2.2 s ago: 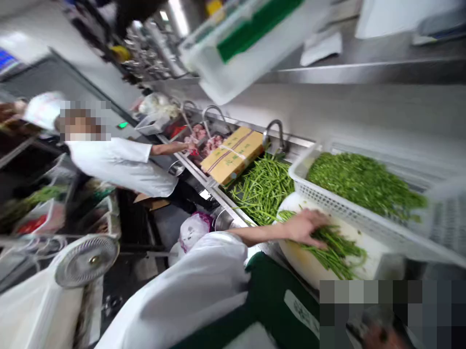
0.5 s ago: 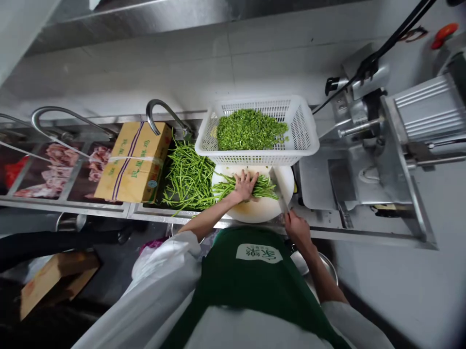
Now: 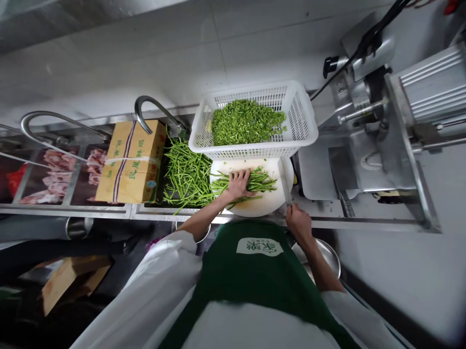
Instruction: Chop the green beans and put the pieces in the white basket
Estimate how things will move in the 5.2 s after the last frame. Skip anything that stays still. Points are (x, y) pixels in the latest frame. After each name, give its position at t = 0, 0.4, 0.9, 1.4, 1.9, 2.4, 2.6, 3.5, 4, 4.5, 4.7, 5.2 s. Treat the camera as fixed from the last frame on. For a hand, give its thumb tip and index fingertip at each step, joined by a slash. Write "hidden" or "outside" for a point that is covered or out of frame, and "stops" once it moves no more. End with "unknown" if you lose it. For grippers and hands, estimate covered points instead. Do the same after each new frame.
steel cleaver: (286, 186) (282, 184) (280, 185) (282, 186) (282, 186) (283, 186) (282, 186) (282, 184) (272, 183) (278, 185) (273, 186) (272, 183)
left hand: (254, 193)/(249, 169) (248, 205)/(249, 174) (249, 194)/(244, 172) (258, 173)/(261, 173) (252, 178)/(253, 178) (274, 171)/(275, 174) (273, 164)/(273, 165) (260, 190)/(255, 173) (255, 186)/(257, 181) stops
right hand: (288, 208)/(290, 210) (286, 207)/(287, 209) (286, 208)/(287, 207) (289, 207)/(291, 206) (288, 207)/(290, 205) (288, 207)/(290, 205) (287, 207)/(289, 205) (285, 207)/(286, 205) (278, 208)/(278, 205) (284, 207)/(286, 205) (284, 212)/(285, 209) (280, 206)/(281, 203)

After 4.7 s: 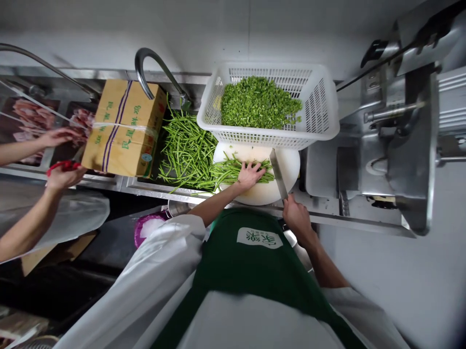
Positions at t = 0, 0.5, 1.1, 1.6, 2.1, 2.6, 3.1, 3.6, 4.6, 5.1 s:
steel cleaver: (279, 177) (278, 174) (273, 177) (273, 177) (271, 177) (268, 172) (268, 177) (266, 175) (262, 176) (261, 173)
left hand: (262, 174)/(265, 171) (262, 174)/(266, 171) (261, 174)/(266, 171) (262, 174)/(265, 170) (261, 173)/(264, 169) (252, 187)/(249, 161) (251, 184)/(249, 165) (251, 183)/(250, 166) (247, 185)/(243, 168) (248, 184)/(243, 169)
right hand: (287, 204)/(287, 201) (283, 198)/(283, 195) (279, 198)/(279, 197) (277, 198)/(278, 197) (275, 197)/(276, 197) (272, 194)/(273, 192) (274, 200)/(276, 197) (275, 197)/(277, 197) (272, 202)/(274, 198) (271, 196)/(274, 195)

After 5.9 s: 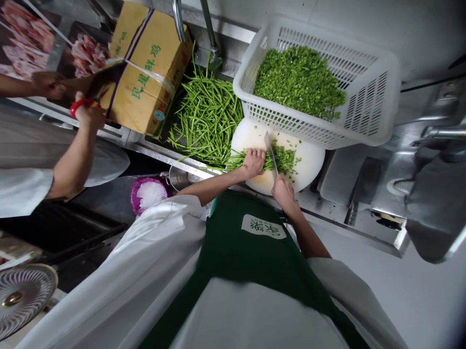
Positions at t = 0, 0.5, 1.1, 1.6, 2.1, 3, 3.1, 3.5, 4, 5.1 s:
left hand: (263, 171)/(262, 154) (257, 173)/(256, 146) (256, 174)/(258, 151) (258, 173)/(255, 154) (264, 173)/(261, 150) (261, 176)/(260, 155) (261, 175)/(259, 155) (261, 175)/(259, 155) (258, 177)/(253, 151) (260, 175)/(258, 154)
right hand: (279, 186)/(278, 182) (282, 191)/(285, 192) (278, 192)/(281, 193) (280, 190)/(282, 191) (283, 183)/(286, 184) (280, 186)/(282, 187) (278, 180)/(280, 180) (280, 188)/(282, 189) (279, 185)/(282, 184) (276, 183)/(278, 183)

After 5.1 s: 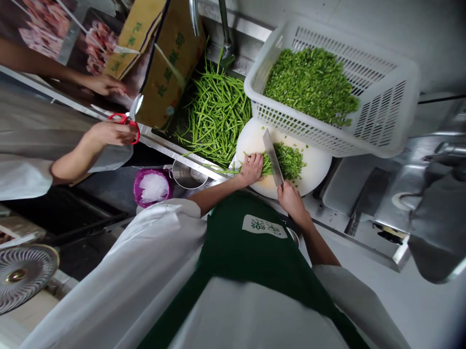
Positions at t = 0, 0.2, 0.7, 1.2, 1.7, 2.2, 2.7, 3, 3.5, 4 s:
steel cleaver: (273, 159) (271, 156) (269, 158) (277, 155) (268, 151) (267, 158) (266, 151) (276, 157) stops
left hand: (262, 177)/(263, 155) (261, 176)/(261, 153) (258, 174)/(258, 156) (261, 175)/(258, 151) (260, 174)/(259, 153) (257, 172)/(256, 154) (259, 171)/(256, 154) (265, 172)/(262, 155) (264, 179)/(264, 174) (262, 164)/(263, 157)
right hand: (278, 187)/(280, 187) (277, 182)/(278, 182) (275, 187)/(277, 188) (282, 186)/(285, 187) (273, 178)/(275, 177) (272, 185)/(274, 185) (271, 178)/(273, 178) (280, 183)/(282, 184) stops

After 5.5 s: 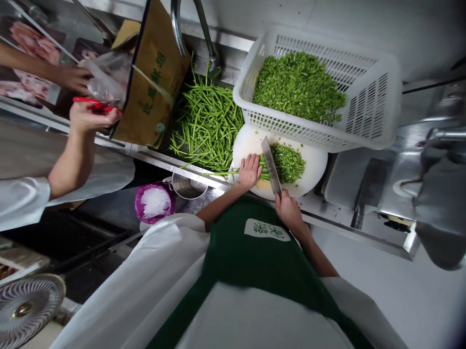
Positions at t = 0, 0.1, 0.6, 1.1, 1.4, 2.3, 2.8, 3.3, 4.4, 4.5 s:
steel cleaver: (272, 168) (268, 164) (265, 163) (265, 158) (259, 157) (263, 157) (259, 161) (260, 157) (261, 157) (266, 159)
left hand: (261, 167)/(259, 156) (261, 167)/(260, 157) (260, 168)/(257, 155) (258, 167)/(254, 153) (258, 169)/(255, 156) (253, 175)/(255, 160) (255, 178)/(256, 171) (253, 171)/(256, 170) (255, 173)/(255, 170) (258, 173)/(258, 170)
right hand: (276, 195)/(278, 195) (274, 191)/(275, 192) (271, 190)/(273, 191) (271, 187)/(273, 187) (265, 184)/(267, 184) (270, 183)/(272, 184) (265, 188)/(268, 188) (268, 183)/(271, 183) (269, 182)/(272, 183) (274, 185)/(276, 186)

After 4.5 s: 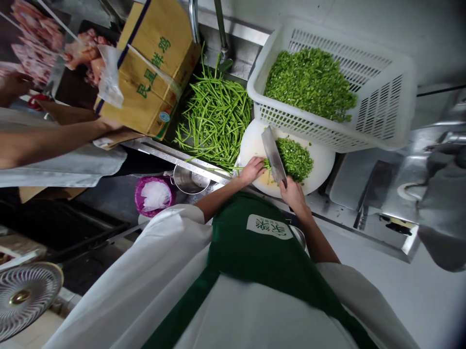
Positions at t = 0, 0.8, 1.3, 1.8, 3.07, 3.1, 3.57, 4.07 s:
steel cleaver: (274, 156) (261, 154) (260, 154) (262, 153) (257, 155) (257, 155) (263, 153) (263, 156)
left hand: (264, 169)/(264, 167) (259, 165)/(260, 166) (254, 170)/(255, 169) (245, 173)/(244, 168) (247, 170)/(250, 171) (247, 170)/(250, 171) (263, 174)/(262, 176) unknown
right hand: (280, 182)/(282, 183) (270, 180)/(271, 180) stops

